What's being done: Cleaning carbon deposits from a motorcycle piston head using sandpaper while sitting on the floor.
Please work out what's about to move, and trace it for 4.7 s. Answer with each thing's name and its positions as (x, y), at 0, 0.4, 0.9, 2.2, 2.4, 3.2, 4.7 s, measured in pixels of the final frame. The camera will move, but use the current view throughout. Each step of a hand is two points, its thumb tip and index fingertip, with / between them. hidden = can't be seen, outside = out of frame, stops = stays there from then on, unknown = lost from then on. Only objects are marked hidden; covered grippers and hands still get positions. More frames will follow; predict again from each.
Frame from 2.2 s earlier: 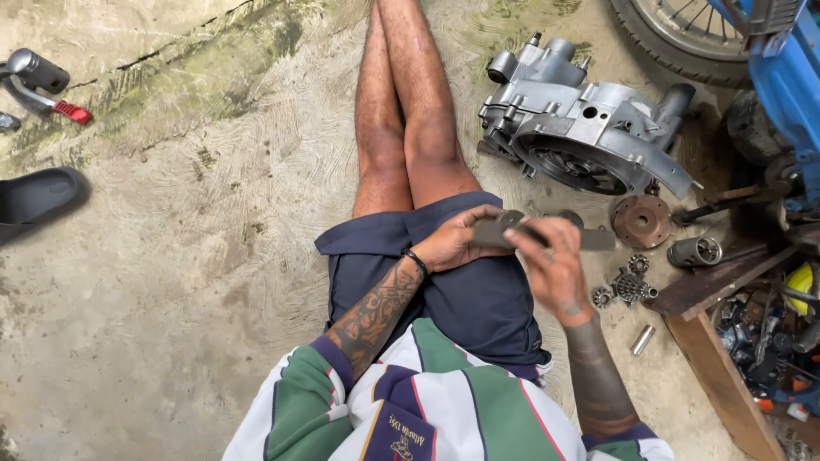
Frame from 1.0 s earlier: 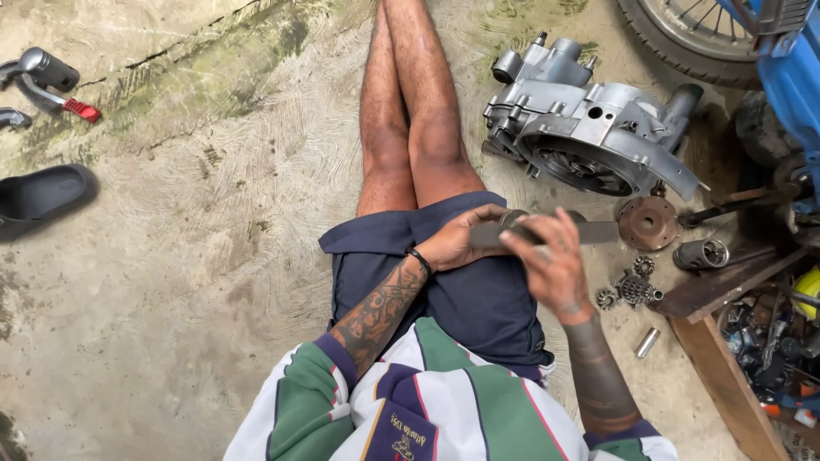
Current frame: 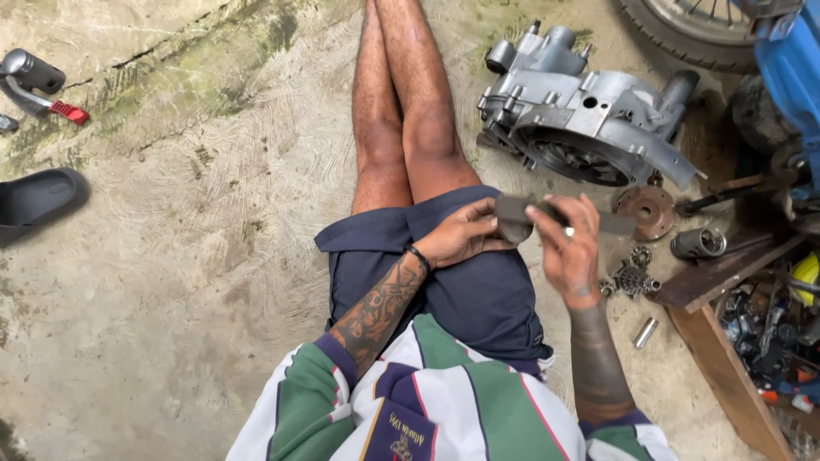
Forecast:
long flat dark file: (564, 216) (536, 238) (562, 220) (541, 236) (543, 235) (559, 210) (563, 221)
right hand: (532, 233)/(517, 221) (515, 246)/(497, 237) (533, 233)/(517, 220) (519, 243)/(503, 230) (519, 239)/(505, 226) (528, 224)/(510, 212) (528, 232)/(509, 221)

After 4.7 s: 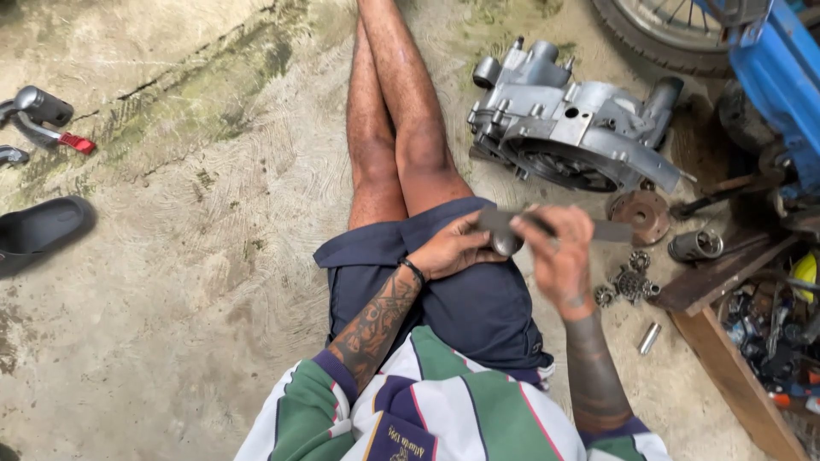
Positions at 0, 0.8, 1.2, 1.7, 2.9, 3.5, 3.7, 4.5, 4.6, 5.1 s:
long flat dark file: (553, 227) (547, 231) (556, 223) (548, 232) (537, 241) (534, 239) (547, 234) (563, 228) (553, 235) (553, 223)
right hand: (521, 239)/(500, 228) (527, 237)/(508, 227) (524, 235)/(505, 223) (526, 239)/(507, 228) (514, 248)/(495, 240) (512, 248)/(492, 239) (523, 240)/(505, 227) (534, 235)/(521, 221) (523, 241)/(510, 228) (524, 228)/(510, 214)

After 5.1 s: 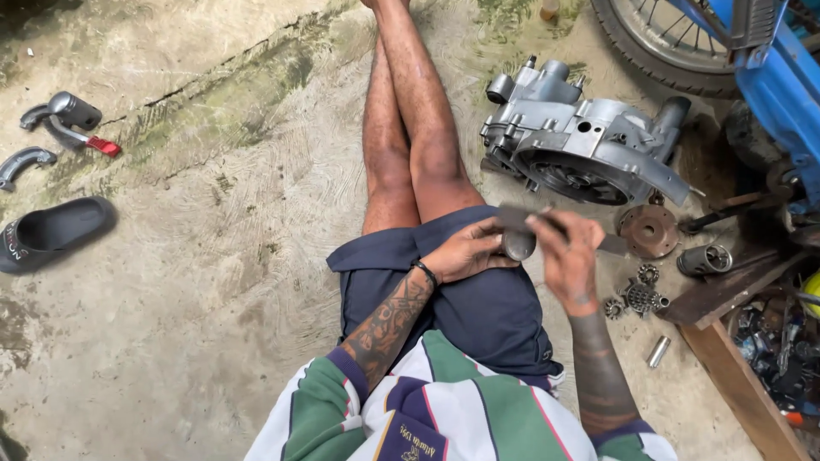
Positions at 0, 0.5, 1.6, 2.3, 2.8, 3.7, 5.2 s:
long flat dark file: (564, 232) (532, 247) (560, 232) (548, 252) (567, 234) (567, 237) (563, 243)
right hand: (534, 236)/(521, 222) (510, 256)/(493, 247) (531, 243)/(511, 232) (525, 256)/(507, 246) (537, 242)/(521, 230) stops

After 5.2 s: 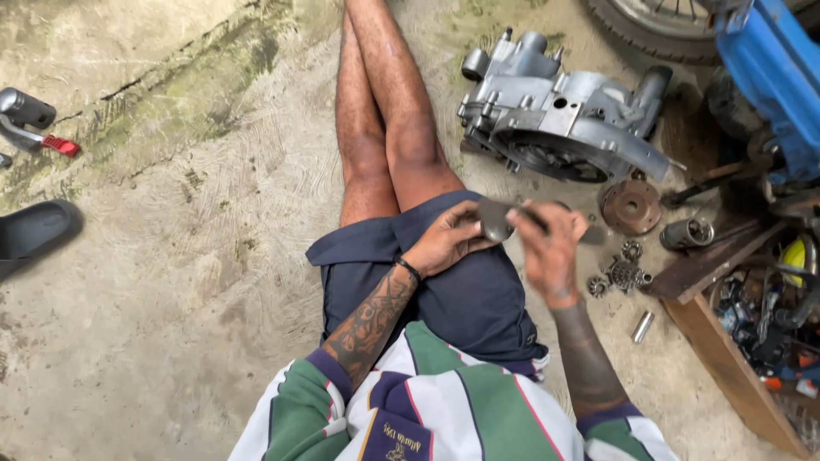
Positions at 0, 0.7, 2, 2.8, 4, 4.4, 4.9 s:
round metal piston: (495, 228) (495, 210) (494, 227) (496, 216) (493, 232) (495, 218) (492, 232)
long flat dark file: (541, 223) (526, 231) (537, 219) (524, 236) (530, 232) (523, 239) (535, 230)
right hand: (518, 226)/(503, 214) (506, 237)/(488, 228) (516, 223)/(503, 210) (504, 241)/(488, 231) (510, 236)/(491, 224) (502, 244)/(483, 235) (512, 234)/(494, 223)

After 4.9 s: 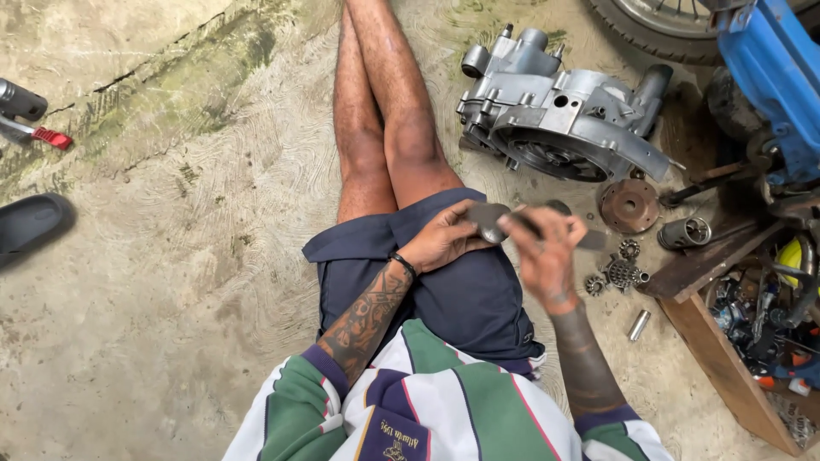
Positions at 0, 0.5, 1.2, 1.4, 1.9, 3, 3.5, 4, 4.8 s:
round metal piston: (492, 228) (495, 224) (497, 220) (492, 221) (485, 206) (442, 313) (434, 284) (466, 243) (390, 205)
long flat dark file: (536, 227) (542, 220) (539, 207) (530, 223) (580, 210) (500, 330) (513, 323) (502, 275) (463, 291)
left hand: (477, 222)/(486, 203) (479, 220)/(489, 203) (479, 219)/(488, 202) (478, 219)/(488, 203) (465, 214)/(473, 187) (420, 339)/(425, 280) (411, 310)/(420, 254) (443, 233)/(476, 214) (369, 192)/(402, 185)
right hand: (512, 230)/(494, 219) (519, 225)/(504, 214) (518, 219)/(498, 208) (512, 227)/(492, 218) (579, 222)/(587, 197) (513, 349)/(502, 306) (516, 356)/(520, 300) (504, 313)/(512, 267) (470, 318)/(461, 273)

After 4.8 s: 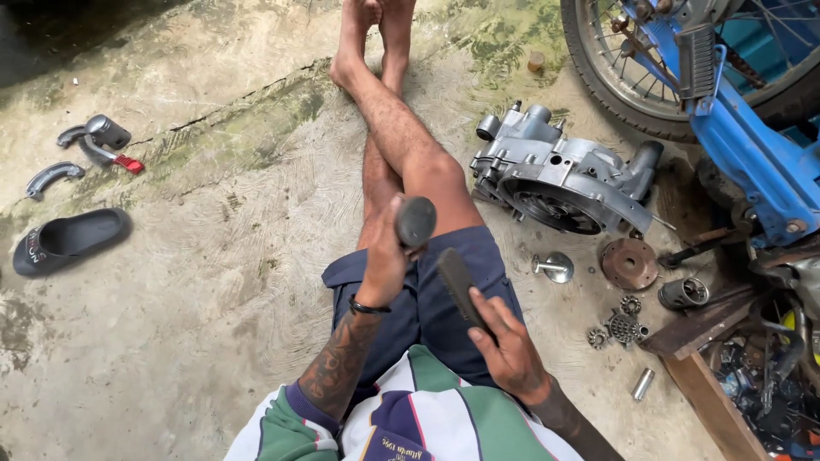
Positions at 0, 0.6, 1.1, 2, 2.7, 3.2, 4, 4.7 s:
round metal piston: (414, 223) (434, 238) (471, 248) (481, 237) (484, 234) (482, 231) (478, 231) (470, 240)
long flat dark file: (470, 305) (475, 303) (485, 289) (496, 285) (501, 285) (495, 264) (489, 272) (493, 261)
left hand: (398, 208)/(425, 208) (425, 229)/(442, 224) (463, 235)/(480, 238) (474, 219)/(488, 227) (482, 206)/(487, 237) (476, 210)/(486, 228) (472, 210)/(481, 232) (470, 216)/(475, 234)
right hand: (475, 331)/(470, 289) (477, 327)/(478, 285) (487, 317)/(491, 277) (495, 307)/(500, 269) (498, 299)/(501, 265) (490, 280)/(492, 244) (484, 289)/(486, 256) (486, 274)/(498, 244)

